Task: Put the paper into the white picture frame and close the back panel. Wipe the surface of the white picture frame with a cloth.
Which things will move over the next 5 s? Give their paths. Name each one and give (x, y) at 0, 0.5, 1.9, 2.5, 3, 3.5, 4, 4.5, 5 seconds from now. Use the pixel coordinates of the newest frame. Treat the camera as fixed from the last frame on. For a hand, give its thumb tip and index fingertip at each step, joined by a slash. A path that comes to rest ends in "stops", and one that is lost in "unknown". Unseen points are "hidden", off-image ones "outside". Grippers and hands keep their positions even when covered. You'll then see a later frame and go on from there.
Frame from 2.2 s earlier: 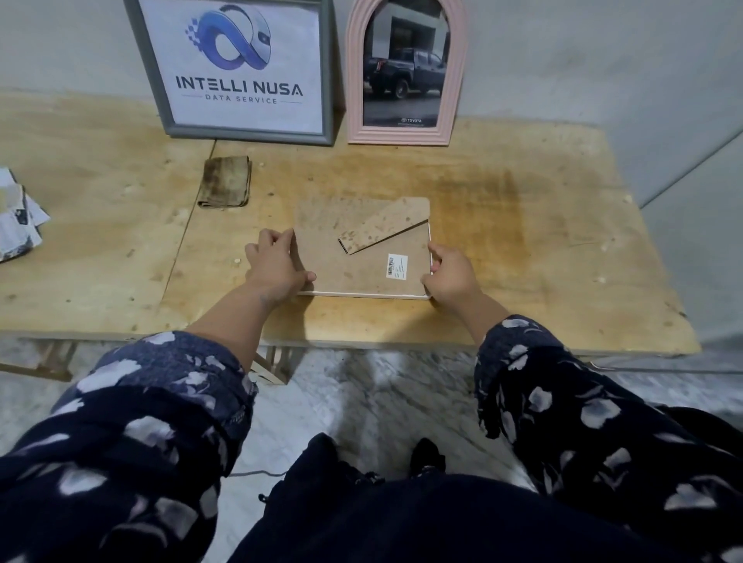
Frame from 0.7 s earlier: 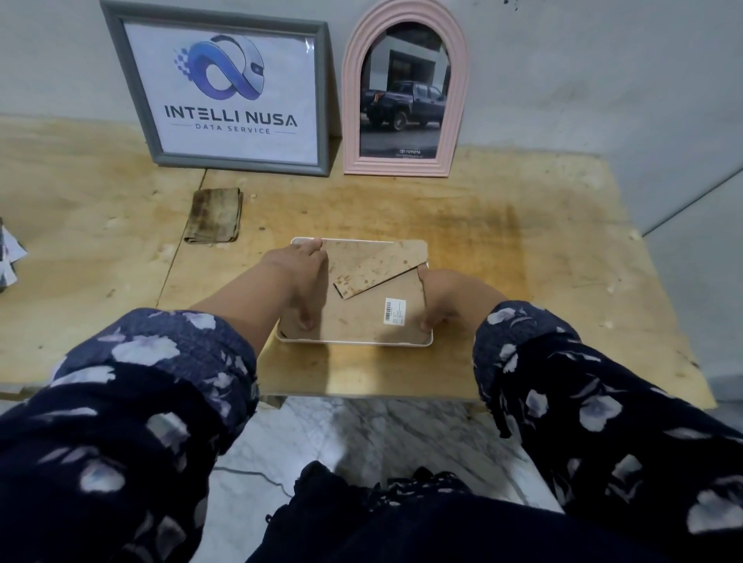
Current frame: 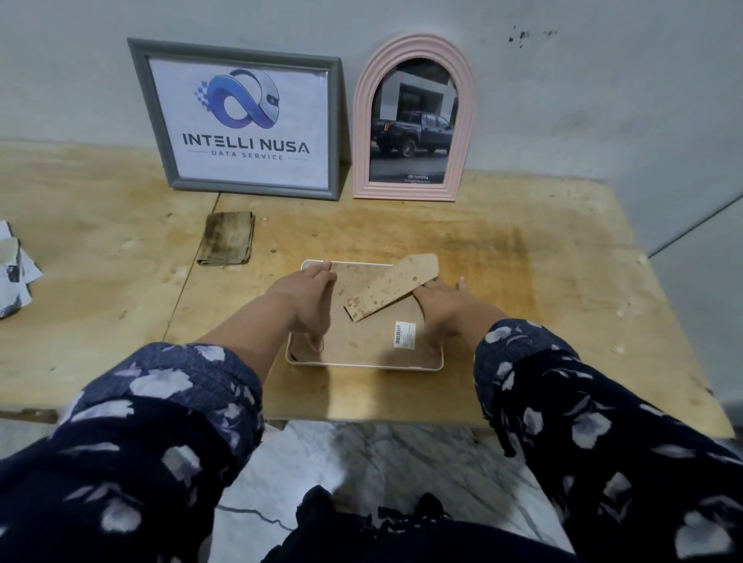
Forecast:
white picture frame: (367, 315) (367, 316) (374, 281) (377, 306) (376, 314) (371, 308) stops
folded brown cloth: (226, 238) (226, 238) (226, 238) (226, 238) (226, 238) (226, 238) (218, 237) (250, 232) (319, 248)
left hand: (318, 348)/(331, 266) (322, 343)/(324, 286) (309, 264)/(319, 274) (320, 283)/(326, 282) (303, 292)/(306, 285) (225, 310)/(187, 271) (224, 310)/(187, 273) (219, 308)/(192, 270) (301, 235)/(292, 231)
right hand: (430, 349)/(415, 288) (424, 317)/(412, 308) (421, 317)/(416, 321) (441, 332)/(418, 328) (436, 317)/(431, 307) (277, 274)/(269, 258) (236, 239)/(245, 239) (271, 222)/(272, 221) (337, 236)/(340, 231)

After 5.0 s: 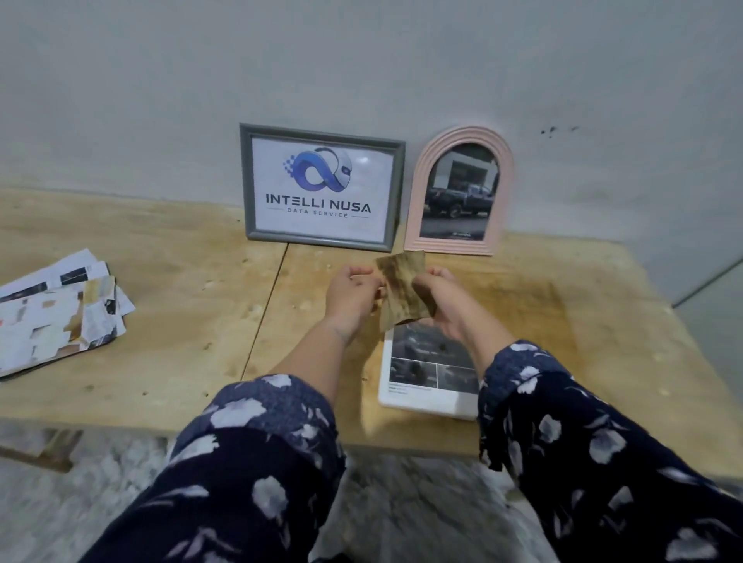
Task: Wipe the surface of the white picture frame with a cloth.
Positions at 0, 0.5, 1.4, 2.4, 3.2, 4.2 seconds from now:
folded brown cloth: (403, 288) (432, 295) (400, 312) (427, 303) (426, 394) (448, 383)
left hand: (382, 277)/(376, 274) (417, 281)/(425, 269) (407, 402)/(368, 337) (409, 402)/(386, 344) (413, 406)/(388, 346) (413, 406)/(394, 348)
right hand: (412, 280)/(415, 275) (436, 281)/(413, 296) (415, 321)/(394, 294) (429, 305)/(412, 294) (428, 387)/(413, 376) (444, 394)/(421, 361)

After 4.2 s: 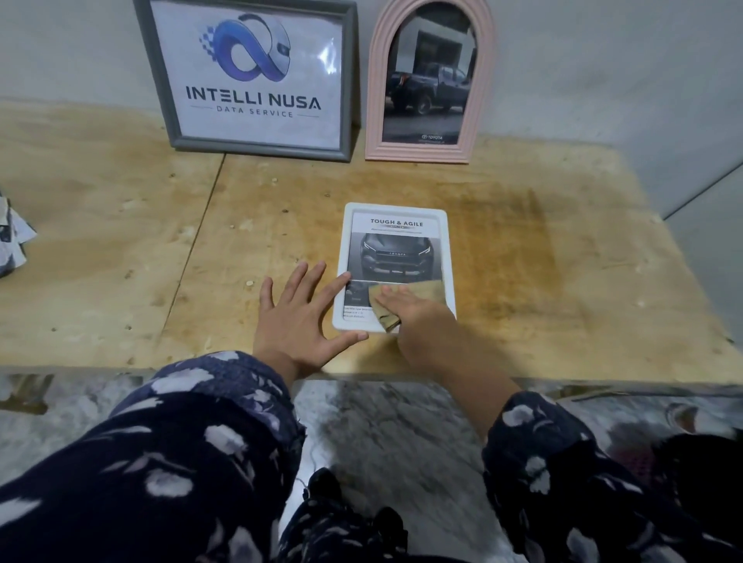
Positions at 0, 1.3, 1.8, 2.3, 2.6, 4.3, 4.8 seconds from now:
folded brown cloth: (404, 301) (425, 305) (444, 225) (470, 296) (454, 340) (370, 341) (430, 260)
left hand: (366, 328)/(347, 267) (365, 328)/(346, 267) (365, 327)/(345, 268) (366, 328)/(346, 269) (367, 326)/(347, 269) (331, 279)/(329, 266) (334, 261)/(337, 252)
right hand: (402, 314)/(378, 280) (429, 312)/(402, 296) (461, 233)/(441, 208) (471, 311)/(454, 267) (478, 356)/(453, 316) (382, 354)/(366, 316) (448, 236)/(431, 228)

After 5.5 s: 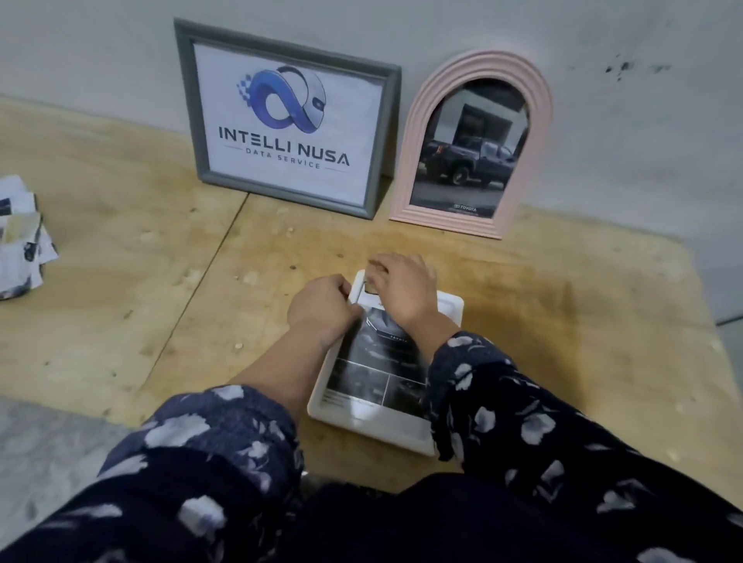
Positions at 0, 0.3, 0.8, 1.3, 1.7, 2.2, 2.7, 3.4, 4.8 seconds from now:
white picture frame: (387, 359) (387, 359) (387, 359) (398, 351) (367, 309) (100, 270) outside outside (603, 154)
folded brown cloth: (374, 282) (382, 283) (451, 299) (468, 303) (429, 250) (161, 236) (43, 207) (55, 187) (117, 187)
left hand: (361, 308)/(351, 299) (365, 306)/(350, 298) (364, 305)/(347, 300) (368, 273)/(365, 284) (298, 249)/(313, 259) outside/(16, 244) outside outside (547, 45)/(573, 145)
right hand: (371, 267)/(364, 263) (383, 279)/(372, 285) (446, 295)/(435, 300) (457, 301)/(464, 287) (418, 234)/(422, 232) (191, 234)/(200, 220) (98, 194)/(99, 186) (108, 178)/(102, 180) (703, 156)/(676, 150)

